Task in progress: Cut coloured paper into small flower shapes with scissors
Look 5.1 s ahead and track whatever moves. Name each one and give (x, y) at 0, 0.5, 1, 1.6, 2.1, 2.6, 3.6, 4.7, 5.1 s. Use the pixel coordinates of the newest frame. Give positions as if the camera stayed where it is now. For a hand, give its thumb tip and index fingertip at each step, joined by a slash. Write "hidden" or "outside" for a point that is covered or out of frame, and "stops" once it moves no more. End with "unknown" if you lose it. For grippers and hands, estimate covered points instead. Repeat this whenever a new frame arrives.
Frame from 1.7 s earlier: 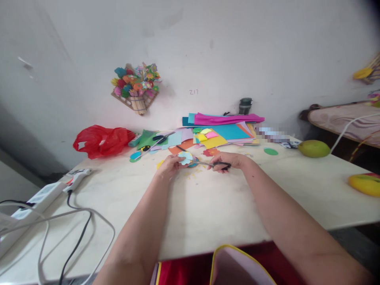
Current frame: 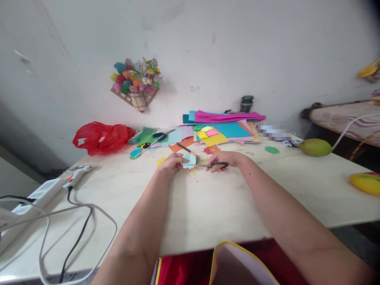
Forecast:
black-handled scissors: (210, 165) (210, 167) (210, 166) (210, 166) (209, 158) (204, 158) stops
light blue paper flower: (189, 161) (190, 161) (190, 161) (188, 157) (185, 150) (186, 151) stops
left hand: (188, 162)/(188, 160) (189, 162)/(186, 162) (189, 161)/(186, 160) (188, 158)/(185, 158) (185, 150)/(183, 150) (186, 151)/(184, 151) stops
right hand: (210, 173)/(207, 172) (210, 174)/(208, 174) (209, 174)/(208, 173) (210, 174)/(209, 173) (206, 159)/(209, 164) (200, 158)/(203, 164) (199, 159)/(203, 163) stops

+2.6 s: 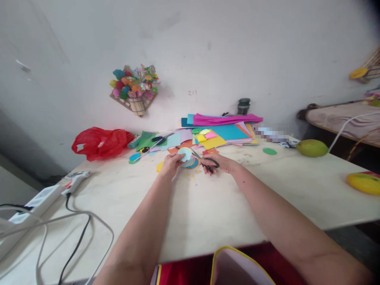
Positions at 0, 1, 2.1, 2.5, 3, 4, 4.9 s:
right hand: (199, 161)/(202, 167) (198, 162)/(202, 166) (198, 163)/(202, 166) (197, 164)/(201, 167) (198, 166)/(202, 168) stops

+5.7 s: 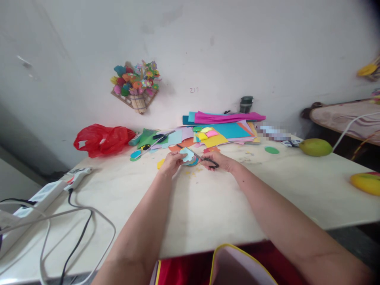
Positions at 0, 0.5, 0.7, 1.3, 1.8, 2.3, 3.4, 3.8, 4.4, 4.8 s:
right hand: (199, 164)/(200, 164) (198, 162)/(199, 163) (198, 161)/(199, 162) (197, 161)/(197, 162) (196, 159)/(199, 162) stops

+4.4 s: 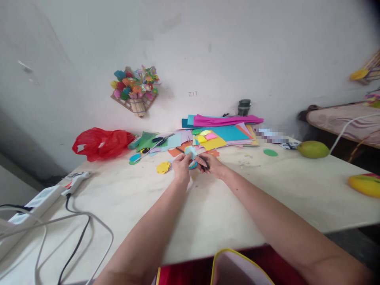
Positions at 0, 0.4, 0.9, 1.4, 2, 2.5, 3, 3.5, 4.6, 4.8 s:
black-handled scissors: (199, 161) (200, 161) (201, 161) (200, 160) (200, 159) (205, 150) (202, 152) (204, 150) (203, 161) (202, 161)
light blue paper flower: (191, 153) (191, 152) (191, 153) (190, 153) (187, 155) (191, 162) (195, 167) (193, 160) (185, 154) (186, 155)
left hand: (192, 153)/(189, 159) (191, 153)/(187, 159) (191, 153)/(188, 158) (191, 153)/(187, 158) (187, 156)/(183, 159) (192, 162)/(187, 164) (195, 168)/(191, 168) (195, 158)/(193, 158) (188, 155)/(186, 154) (188, 155)/(187, 155)
right hand: (194, 160)/(197, 162) (194, 161)/(196, 161) (195, 159)/(197, 162) (194, 160)/(196, 162) (194, 160)/(198, 163) (199, 158)/(201, 153) (198, 163)/(199, 155) (197, 157)/(201, 150) (198, 161)/(203, 166) (198, 163)/(203, 167)

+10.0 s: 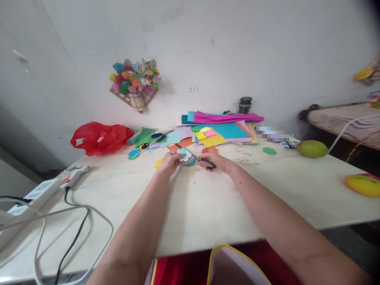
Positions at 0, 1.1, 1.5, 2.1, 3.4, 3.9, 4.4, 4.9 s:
right hand: (196, 164)/(198, 164) (196, 160)/(198, 162) (198, 161)/(199, 162) (196, 160)/(197, 161) (192, 158)/(195, 160) (191, 158)/(194, 160) (190, 158)/(194, 160) (189, 159)/(193, 160)

